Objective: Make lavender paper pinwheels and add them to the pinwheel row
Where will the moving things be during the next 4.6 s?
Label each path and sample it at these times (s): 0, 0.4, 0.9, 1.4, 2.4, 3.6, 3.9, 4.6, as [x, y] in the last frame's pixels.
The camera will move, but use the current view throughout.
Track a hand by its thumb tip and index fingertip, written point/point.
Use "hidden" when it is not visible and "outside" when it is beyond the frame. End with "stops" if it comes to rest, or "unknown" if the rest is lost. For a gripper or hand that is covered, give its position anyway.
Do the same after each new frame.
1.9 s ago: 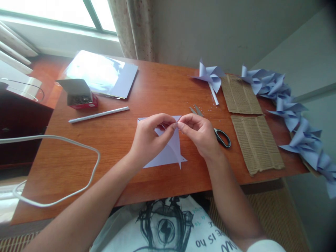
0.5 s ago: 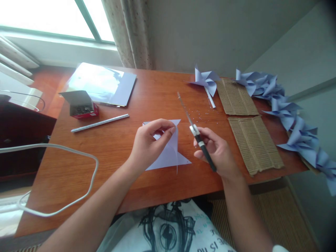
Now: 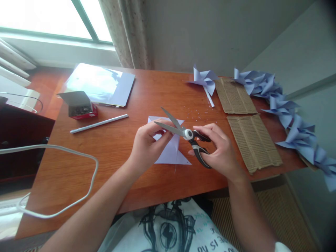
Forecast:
lavender paper square with diagonal cuts: [169, 146] [172, 145] [173, 146] [173, 148] [171, 149] [168, 152] stops
black and white scissors: [190, 135] [193, 135] [194, 136] [195, 136] [195, 138] [201, 128] [201, 125] [190, 123]
right hand: [189, 151]/[192, 128] [194, 149]/[197, 126] [196, 150]/[198, 126] [197, 151]/[200, 127] [199, 150]/[201, 128] [197, 144]/[201, 129] [194, 143]/[198, 128] [181, 139]/[186, 125]

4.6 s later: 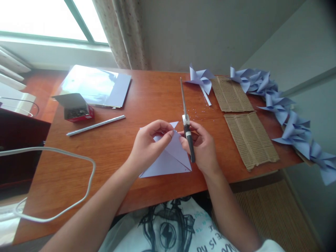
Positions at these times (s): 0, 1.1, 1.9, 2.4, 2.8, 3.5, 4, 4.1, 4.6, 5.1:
lavender paper square with diagonal cuts: [166, 153] [162, 160] [178, 139] [174, 143] [168, 136] [165, 145] [164, 150] [163, 154] [163, 158] [164, 160]
black and white scissors: [186, 122] [183, 128] [216, 118] [215, 121] [214, 122] [210, 125] stops
left hand: [176, 133]/[173, 134] [179, 136]/[177, 139] [154, 120]/[154, 116] [165, 122]/[161, 118] [158, 119]/[151, 115] [162, 121]/[161, 122] [169, 127]/[167, 128] [172, 130]/[170, 131] [174, 136]/[176, 138] [175, 135]/[177, 138]
right hand: [178, 138]/[183, 125] [176, 146]/[178, 128] [199, 134]/[204, 121] [196, 138]/[200, 123] [204, 136]/[211, 126] [214, 137]/[217, 129] [214, 134]/[215, 129] [206, 130]/[204, 128] [175, 130]/[175, 133] [181, 134]/[174, 135]

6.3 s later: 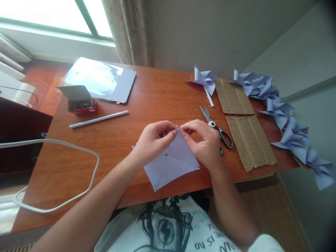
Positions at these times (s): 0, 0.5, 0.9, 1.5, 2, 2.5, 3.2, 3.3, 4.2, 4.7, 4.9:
lavender paper square with diagonal cuts: [166, 155] [165, 155] [167, 154] [167, 154] [166, 154] [168, 155] [167, 154] [167, 155] [169, 153] [171, 151] [173, 149]
left hand: [180, 132]/[180, 135] [179, 133]/[180, 135] [181, 131]/[180, 135] [180, 131]/[179, 135] [182, 129]/[178, 135] [180, 129]/[178, 135] [178, 132]/[179, 134] [177, 132]/[178, 134] [175, 130]/[176, 132] stops

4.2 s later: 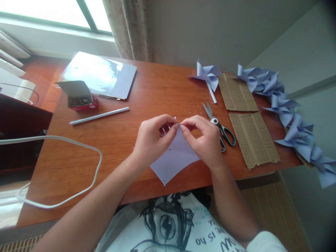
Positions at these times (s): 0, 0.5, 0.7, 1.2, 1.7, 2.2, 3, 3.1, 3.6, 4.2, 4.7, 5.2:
left hand: [177, 127]/[178, 129] [175, 126]/[177, 128] [177, 126]/[179, 126] [174, 125]/[176, 126] [175, 123]/[176, 125] [177, 128]/[179, 128] [178, 128]/[180, 130] [180, 129]/[181, 131] [181, 129]/[182, 132] [184, 129]/[182, 131] [182, 127]/[181, 129] [182, 127]/[180, 128]
right hand: [183, 127]/[181, 129] [181, 125]/[179, 129] [184, 123]/[180, 126] [183, 127]/[174, 123] [183, 131]/[174, 122] [184, 127]/[182, 126] [187, 124]/[184, 126] [186, 125]/[186, 127] [183, 129]/[185, 128] [184, 128]/[185, 129] [219, 135]/[220, 125] [221, 135]/[225, 123]

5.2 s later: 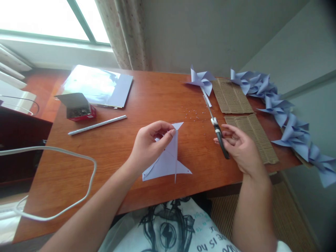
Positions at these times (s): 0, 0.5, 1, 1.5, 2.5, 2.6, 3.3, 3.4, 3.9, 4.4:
black and white scissors: [215, 124] [187, 136] [189, 136] [191, 137] [193, 139] [193, 139] [197, 132] [201, 128] [205, 124] [214, 124]
right hand: [217, 139]/[220, 126] [185, 154]/[188, 132] [188, 153]/[191, 130] [191, 152]/[194, 129] [195, 155]/[196, 130] [195, 154]/[196, 129] [195, 149]/[195, 132] [200, 143]/[195, 133] [207, 134]/[195, 131] [216, 138]/[219, 127]

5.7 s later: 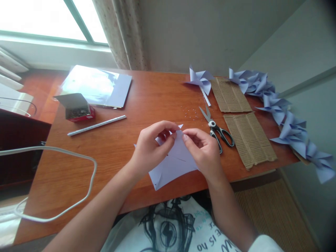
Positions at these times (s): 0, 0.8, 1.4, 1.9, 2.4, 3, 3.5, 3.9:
lavender paper square with diagonal cuts: [169, 156] [168, 156] [170, 150] [179, 149] [176, 137] [167, 142] [164, 143] [164, 149]
left hand: [175, 136]/[178, 132] [179, 131]/[175, 134] [168, 130]/[168, 127] [170, 128]/[167, 130] [163, 120]/[159, 114] [166, 127]/[163, 129] [159, 122]/[160, 119] [170, 130]/[170, 129]
right hand: [183, 137]/[179, 137] [179, 136]/[178, 139] [189, 126]/[189, 129] [197, 120]/[198, 123] [202, 119]/[204, 121] [194, 124]/[192, 119] [173, 122]/[174, 123] [172, 126]/[173, 125]

